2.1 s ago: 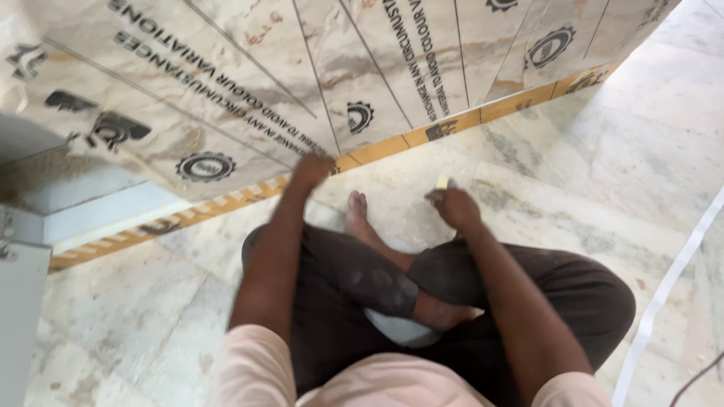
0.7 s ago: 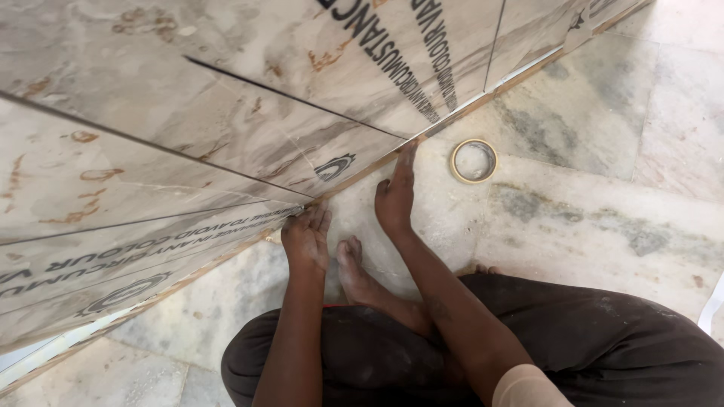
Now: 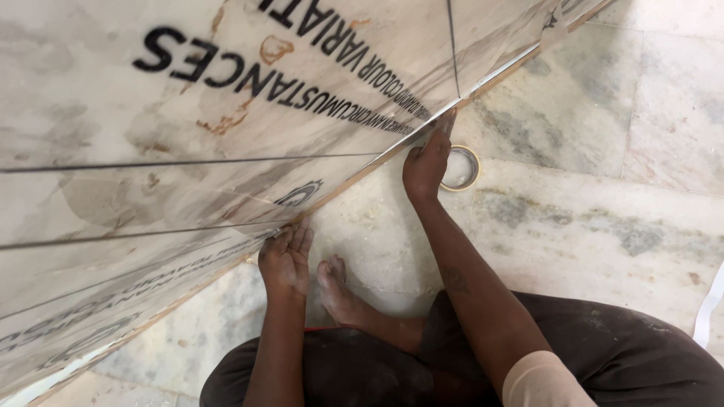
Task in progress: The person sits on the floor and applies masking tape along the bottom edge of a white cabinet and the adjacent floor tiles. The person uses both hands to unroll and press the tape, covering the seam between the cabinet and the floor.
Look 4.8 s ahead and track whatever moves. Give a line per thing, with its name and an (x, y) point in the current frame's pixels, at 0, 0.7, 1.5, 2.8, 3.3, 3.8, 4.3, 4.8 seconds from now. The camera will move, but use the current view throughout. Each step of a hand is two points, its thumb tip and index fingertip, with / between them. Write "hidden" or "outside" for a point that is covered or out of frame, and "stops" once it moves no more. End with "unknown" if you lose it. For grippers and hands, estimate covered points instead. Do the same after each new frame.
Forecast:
left hand: (286, 234)/(286, 222) (287, 231)/(283, 223) (290, 225)/(290, 219) (296, 221)/(292, 218) (293, 224)/(292, 217) (294, 221)/(288, 217) (290, 234)/(289, 225) (295, 231)/(293, 225)
right hand: (423, 153)/(451, 111) (440, 135)/(472, 93) (410, 148)/(439, 110) (332, 209)/(349, 166) (337, 205)/(365, 167) (338, 204)/(366, 166) (335, 206)/(368, 175) (337, 210)/(368, 177)

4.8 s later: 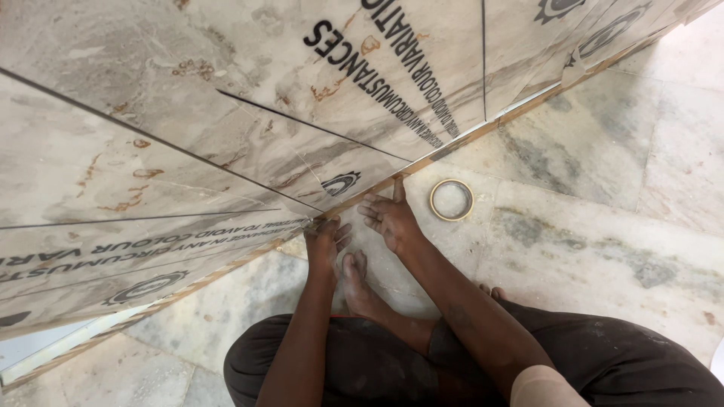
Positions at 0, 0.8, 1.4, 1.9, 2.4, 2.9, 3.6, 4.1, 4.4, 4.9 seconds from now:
left hand: (336, 219)/(332, 216) (350, 226)/(341, 217) (348, 224)/(343, 219) (355, 222)/(349, 215) (355, 221)/(351, 215) (354, 222)/(349, 216) (351, 222)/(345, 217) stops
right hand: (375, 205)/(402, 180) (405, 185)/(425, 163) (393, 194)/(411, 169) (378, 206)/(398, 177) (390, 194)/(407, 171) (407, 185)/(431, 158) (394, 190)/(415, 161) (405, 184)/(422, 158) (383, 204)/(403, 174) (382, 200)/(398, 169)

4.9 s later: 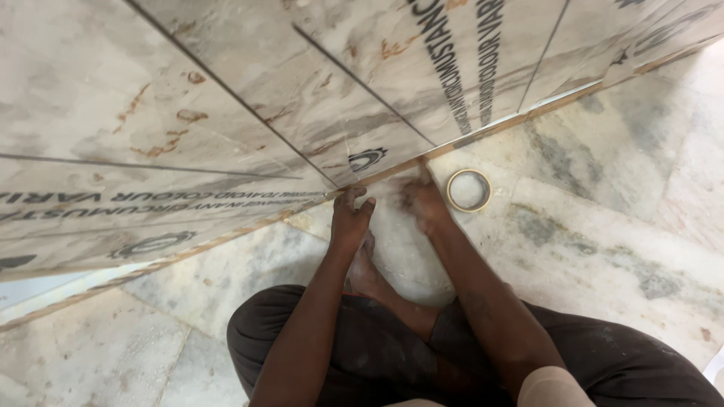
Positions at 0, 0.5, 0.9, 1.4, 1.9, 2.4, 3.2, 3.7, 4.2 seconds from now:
roll of masking tape: (468, 190) (468, 190) (457, 187) (411, 282) stops
left hand: (371, 203)/(363, 193) (360, 202)/(354, 208) (338, 201)/(340, 202) (328, 216)/(318, 220) (311, 239)/(325, 215) (353, 211)/(375, 192) (327, 212)/(327, 217) (363, 199)/(339, 190) (350, 193)/(342, 190)
right hand: (406, 186)/(425, 158) (406, 187)/(412, 189) (444, 215)/(451, 201) (402, 245)/(409, 244) (407, 247)/(409, 244) (403, 249)/(406, 243) (400, 241)/(403, 235) (397, 241)/(399, 233) (390, 241)/(391, 232)

